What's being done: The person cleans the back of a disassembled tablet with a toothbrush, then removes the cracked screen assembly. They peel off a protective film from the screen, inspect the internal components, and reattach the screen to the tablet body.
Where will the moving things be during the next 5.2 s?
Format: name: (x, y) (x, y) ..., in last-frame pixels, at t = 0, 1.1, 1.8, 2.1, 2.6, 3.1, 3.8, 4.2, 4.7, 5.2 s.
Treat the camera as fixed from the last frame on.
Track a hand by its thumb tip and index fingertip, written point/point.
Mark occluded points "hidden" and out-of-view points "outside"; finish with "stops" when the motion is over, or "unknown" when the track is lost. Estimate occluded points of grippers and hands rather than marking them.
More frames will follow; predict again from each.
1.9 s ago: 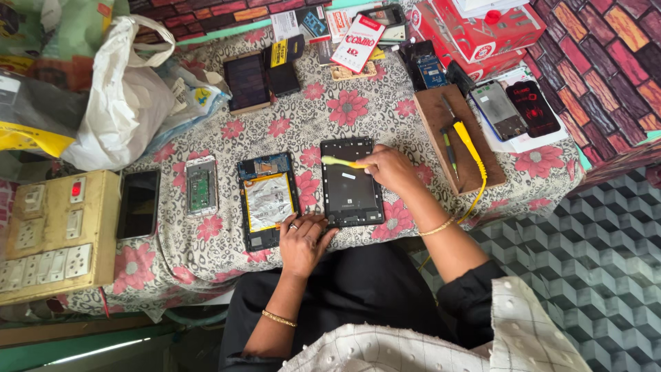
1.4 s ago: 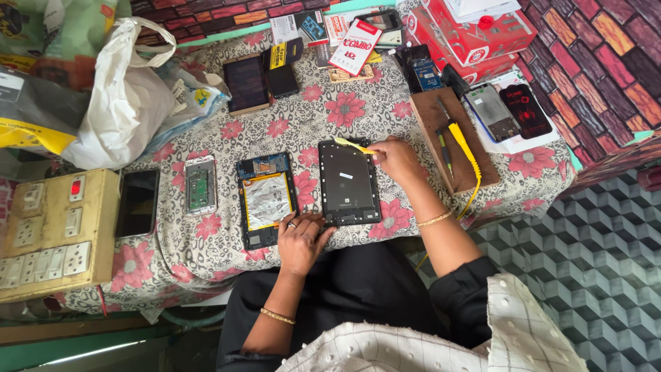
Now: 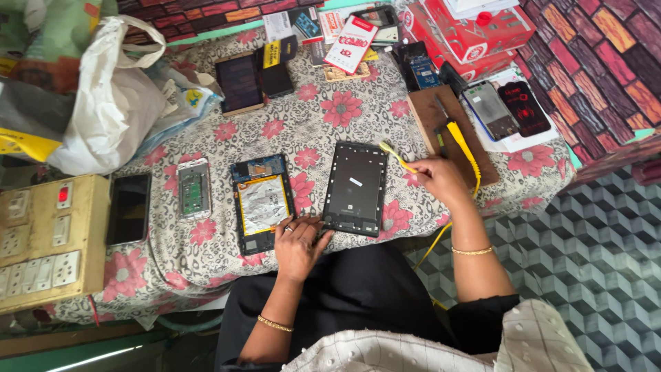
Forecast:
yellow toothbrush: (403, 162) (401, 220) (394, 199) (391, 204) (364, 211) (354, 209) (358, 151) (352, 186) (364, 177) (376, 180)
right hand: (415, 177)/(407, 165) (427, 225)/(411, 218) (415, 211)/(403, 200) (416, 213)/(400, 197) (384, 218)/(373, 210) (374, 220)/(363, 210) (370, 157)/(362, 149) (371, 189)/(360, 184) (379, 185)/(369, 178) (392, 189)/(381, 180)

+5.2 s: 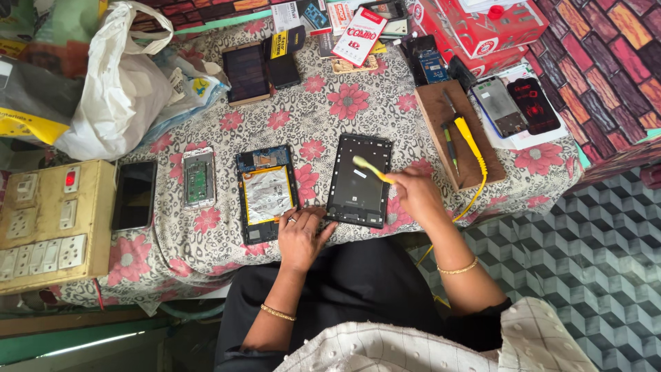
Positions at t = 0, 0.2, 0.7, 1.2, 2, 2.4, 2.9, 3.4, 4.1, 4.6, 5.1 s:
yellow toothbrush: (380, 175) (359, 202) (424, 215) (375, 214) (397, 207) (368, 208) (364, 197) (425, 147) (376, 150) (356, 148) (352, 187)
right hand: (395, 184)/(385, 174) (376, 211)/(365, 202) (441, 218)/(432, 210) (395, 216)/(381, 211) (416, 210)/(405, 203) (390, 209)/(378, 204) (384, 196)/(373, 191) (438, 162)/(436, 151) (391, 162)/(385, 153) (371, 161)/(366, 151) (373, 194)/(364, 187)

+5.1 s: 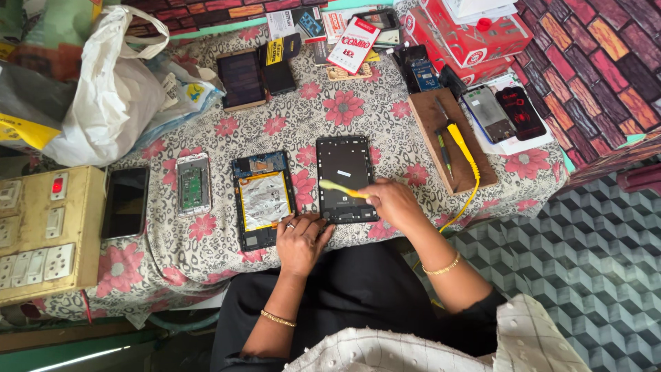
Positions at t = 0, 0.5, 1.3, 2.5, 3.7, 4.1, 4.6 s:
yellow toothbrush: (350, 191) (373, 220) (380, 207) (369, 153) (402, 161) stops
dark gray tablet back cover: (346, 179) (346, 179) (346, 179) (346, 179) (361, 166) (360, 187) (232, 202)
tablet body with cracked screen: (264, 200) (264, 200) (264, 200) (264, 200) (264, 200) (265, 204) (279, 192)
left hand: (331, 225)/(322, 222) (331, 226)/(322, 217) (333, 226)/(323, 218) (333, 225)/(324, 219) (307, 243)/(299, 231) (273, 236)/(232, 217) (280, 238)/(256, 212)
right hand: (371, 199)/(362, 191) (395, 227)/(383, 218) (397, 216)/(391, 205) (382, 165)/(379, 157) (390, 177)/(401, 178) (394, 189)/(404, 188) (290, 198)/(284, 179)

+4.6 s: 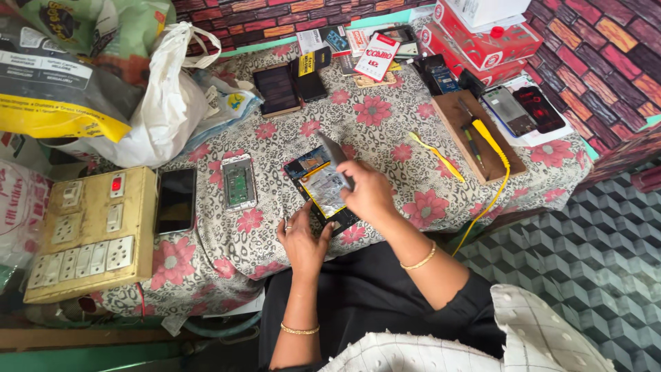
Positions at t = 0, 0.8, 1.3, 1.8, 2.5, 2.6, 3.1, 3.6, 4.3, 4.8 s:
dark gray tablet back cover: (336, 160) (329, 189) (328, 186) (327, 182) (327, 184) (327, 184) (327, 182) (327, 180) (328, 179) (334, 174)
left hand: (332, 226)/(310, 202) (328, 229)/(312, 203) (326, 222)/(299, 197) (323, 212)/(301, 188) (325, 213)/(303, 192) (324, 211)/(301, 191) (320, 190)/(315, 190) (311, 190)/(310, 190) (317, 189)/(312, 185) (319, 195)/(318, 188)
right hand: (343, 186)/(340, 167) (356, 197)/(355, 176) (353, 193)/(353, 171) (353, 185)/(353, 166) (351, 187)/(350, 170) (352, 186)/(350, 169) (355, 184)/(350, 168) (350, 187)/(350, 165) (350, 192)/(350, 159) (361, 189)/(358, 164)

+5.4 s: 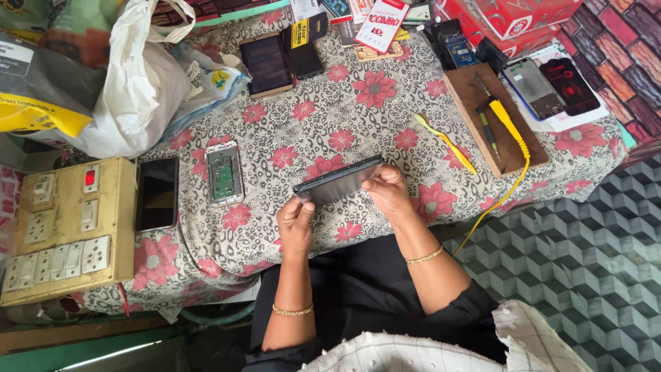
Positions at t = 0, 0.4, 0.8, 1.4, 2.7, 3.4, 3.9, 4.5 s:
dark gray tablet back cover: (339, 183) (342, 207) (348, 211) (344, 189) hidden hidden hidden hidden
tablet body with cracked screen: (338, 176) (341, 203) (347, 208) (344, 182) (338, 212) (338, 183) stops
left hand: (312, 202)/(313, 201) (321, 216)/(316, 204) (328, 220)/(325, 208) (318, 203)/(310, 195) (322, 195)/(357, 198) (330, 204)/(327, 189) (316, 199)/(321, 187) (315, 202)/(321, 194)
right hand: (366, 186)/(366, 176) (367, 203)/(365, 188) (372, 209)/(371, 193) (360, 186)/(361, 177) (356, 190)/(355, 179) (364, 188)/(357, 170) (362, 192)/(357, 179) (362, 195)/(368, 188)

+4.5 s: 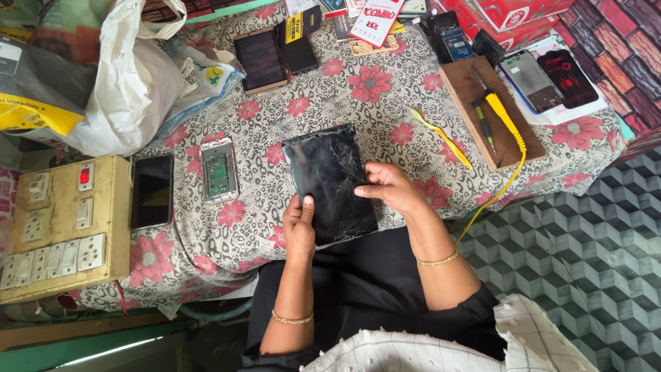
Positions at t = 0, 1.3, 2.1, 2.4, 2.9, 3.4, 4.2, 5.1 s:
tablet body with cracked screen: (330, 185) (328, 199) (344, 204) (344, 201) (343, 178) (322, 164) (331, 182) (331, 182)
small whitish piece of film: hidden hidden hidden hidden hidden (465, 33) (313, 94) (345, 127)
left hand: (309, 200)/(316, 192) (326, 207)/(314, 187) (338, 205)/(332, 191) (339, 203)/(333, 188) (335, 184)/(327, 168) (306, 170)/(281, 152) (301, 166)/(288, 140) (296, 154)/(288, 142)
right hand: (356, 192)/(362, 185) (348, 180)/(348, 177) (522, 69)/(523, 60) (509, 62)/(515, 53) (505, 62)/(509, 55) (471, 33)/(475, 28) (317, 113)/(313, 89) (344, 126)/(340, 119)

